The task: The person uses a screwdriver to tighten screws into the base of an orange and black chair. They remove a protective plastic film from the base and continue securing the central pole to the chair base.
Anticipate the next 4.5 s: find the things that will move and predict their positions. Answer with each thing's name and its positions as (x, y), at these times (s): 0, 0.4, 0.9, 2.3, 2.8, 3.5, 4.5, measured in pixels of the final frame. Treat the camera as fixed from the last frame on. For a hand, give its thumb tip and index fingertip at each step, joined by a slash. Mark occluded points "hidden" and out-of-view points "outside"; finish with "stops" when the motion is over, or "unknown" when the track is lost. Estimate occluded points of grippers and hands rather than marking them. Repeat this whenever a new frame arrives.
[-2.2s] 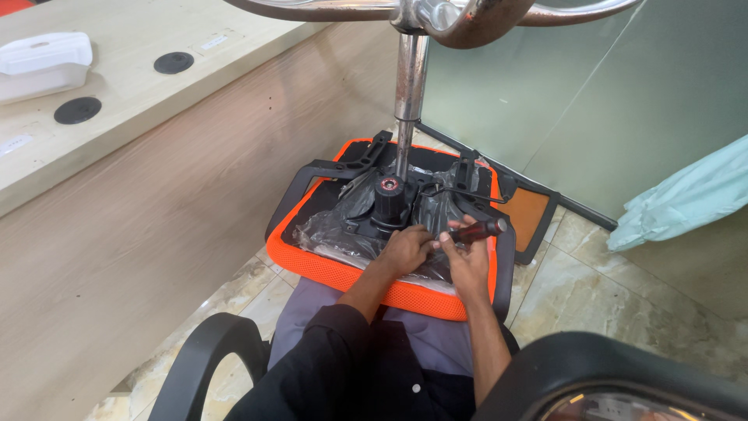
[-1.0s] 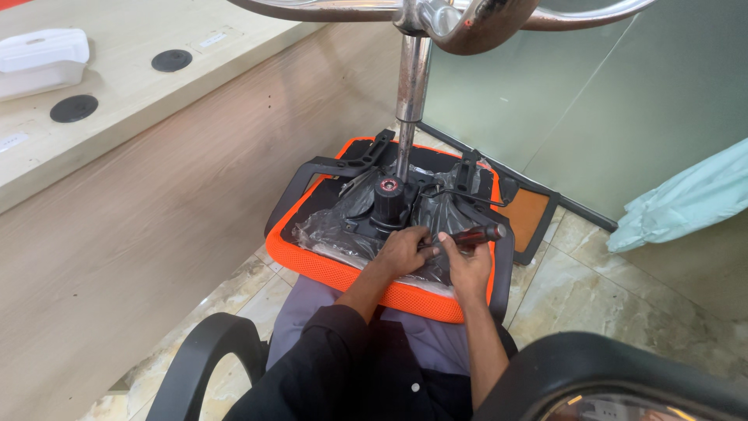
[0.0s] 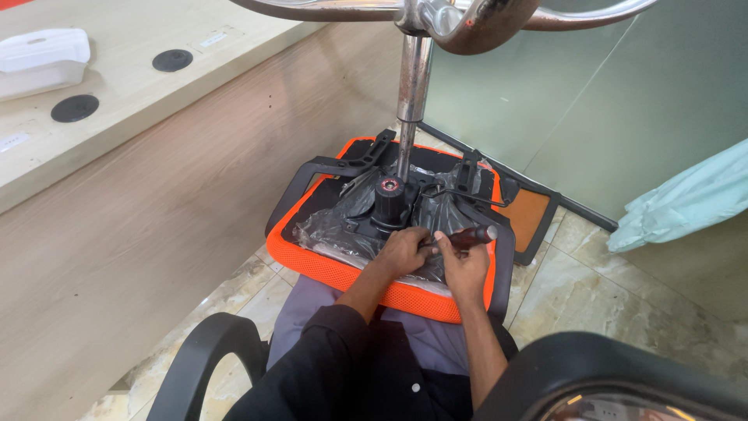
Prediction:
right hand: (438, 238)/(450, 237) (442, 241)/(458, 230) (440, 236)/(451, 233) (451, 240)/(461, 224) (447, 240)/(462, 223) (438, 241)/(443, 234) (439, 242)/(454, 223)

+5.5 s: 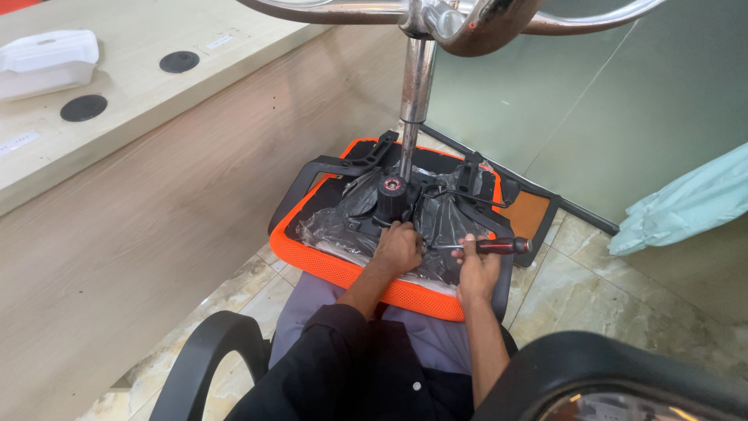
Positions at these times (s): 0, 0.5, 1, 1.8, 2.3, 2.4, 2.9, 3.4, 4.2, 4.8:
red and black screwdriver: (489, 246) (472, 238) (459, 240) (465, 240) (487, 237) (498, 231) (492, 215) (470, 239) (475, 237) (457, 233)
left hand: (418, 249)/(419, 248) (377, 217)/(375, 214) (338, 236)/(351, 209) (409, 202)/(381, 178) (403, 201)/(384, 182) (404, 203)/(385, 183) (405, 204)/(386, 184) (404, 207)/(385, 181) (406, 250)/(418, 238) (415, 248)/(415, 245)
right hand: (470, 238)/(476, 236) (451, 239)/(458, 229) (443, 243)/(446, 231) (448, 239)/(453, 229) (472, 231)/(473, 229) (478, 224)/(486, 222) (475, 211)/(473, 212) (456, 229)/(453, 232) (452, 236)/(463, 227) (433, 238)/(444, 231)

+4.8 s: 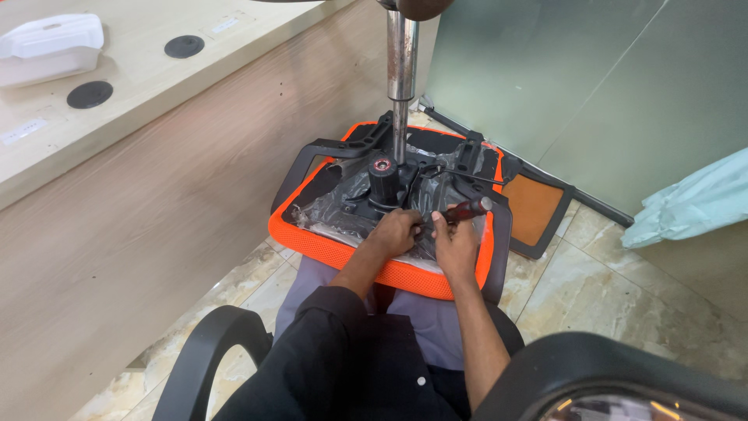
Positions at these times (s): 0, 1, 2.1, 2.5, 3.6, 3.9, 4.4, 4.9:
red and black screwdriver: (460, 212) (458, 220) (464, 216) (459, 224) (454, 220) (459, 225) (465, 226) (467, 214)
orange and black office chair: (393, 189) (393, 189) (393, 189) (393, 189) (393, 189) (393, 189) (405, 183) (420, 181)
left hand: (418, 229)/(418, 226) (419, 227)/(420, 220) (418, 228)/(418, 221) (419, 231)/(417, 221) (416, 230)/(419, 221) (414, 231)/(421, 221) (426, 199)/(434, 177) (401, 167)/(392, 163)
right hand: (435, 217)/(447, 210) (430, 221)/(440, 215) (436, 220)/(447, 215) (432, 224)/(439, 215) (428, 223)/(435, 226) (435, 222)/(440, 210) (441, 218)/(443, 212) (446, 209)/(443, 206)

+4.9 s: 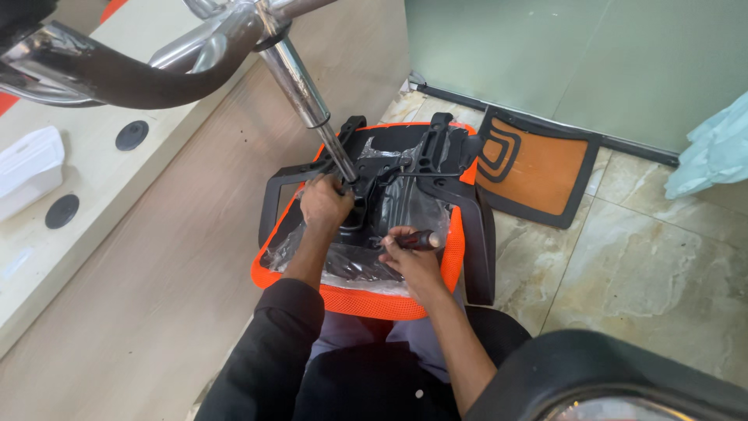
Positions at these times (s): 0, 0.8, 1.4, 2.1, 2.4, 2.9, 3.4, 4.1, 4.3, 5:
red and black screwdriver: (413, 240) (445, 175) (462, 176) (478, 194) (475, 192) (480, 194) (470, 229) (470, 257) (471, 261) (434, 127)
orange and black office chair: (368, 205) (355, 213) (357, 216) (352, 219) (359, 216) (390, 209) (405, 221) (408, 214) (408, 216) (383, 232)
left hand: (347, 193)/(338, 190) (346, 201)/(341, 195) (347, 205)/(343, 199) (345, 203)/(337, 184) (344, 193)/(330, 174) (362, 185)/(352, 174) (369, 199)/(364, 190) (383, 143)/(375, 155) (379, 147)/(372, 156) (378, 162)/(372, 165)
right hand: (388, 238)/(388, 233) (430, 184)/(438, 196) (451, 189)/(462, 185) (460, 190)/(458, 197) (454, 194)/(460, 205) (456, 204)/(463, 204) (442, 237)/(452, 229) (444, 271)/(456, 257) (446, 272)/(459, 262) (420, 149)/(426, 138)

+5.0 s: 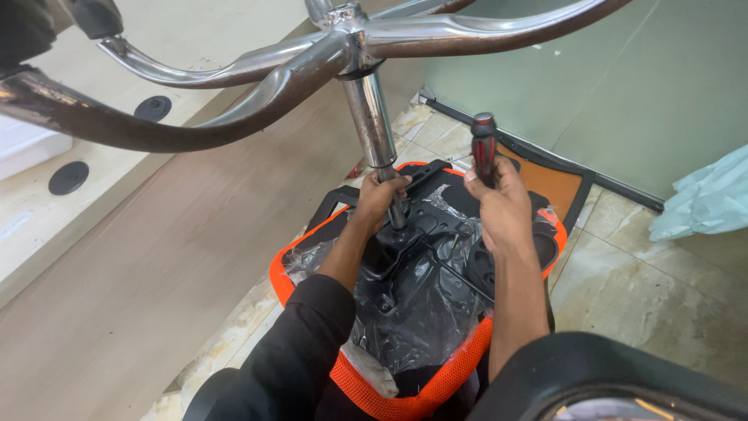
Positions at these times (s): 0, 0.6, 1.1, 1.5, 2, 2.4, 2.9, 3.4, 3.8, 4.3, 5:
red and black screwdriver: (484, 152) (476, 186) (488, 182) (483, 181) (481, 184) (486, 181) (485, 180) (491, 187) (482, 187) (466, 180) (466, 181)
left hand: (409, 179)/(402, 182) (403, 183)/(397, 183) (402, 180)/(392, 179) (404, 183)/(395, 179) (404, 184)/(396, 179) (403, 184)/(394, 179) (402, 190)/(392, 184) (429, 229)/(427, 210) (438, 241)/(442, 231) (434, 238)/(439, 235) (437, 237)/(441, 237)
right hand: (467, 176)/(474, 162) (453, 194)/(475, 183) (461, 190)/(498, 173) (455, 193)/(486, 181) (457, 190)/(487, 177) (461, 190)/(490, 177) (460, 188)/(488, 180) (467, 188)/(496, 180) (459, 189)/(489, 176) (447, 185)/(475, 166) (450, 185)/(472, 170)

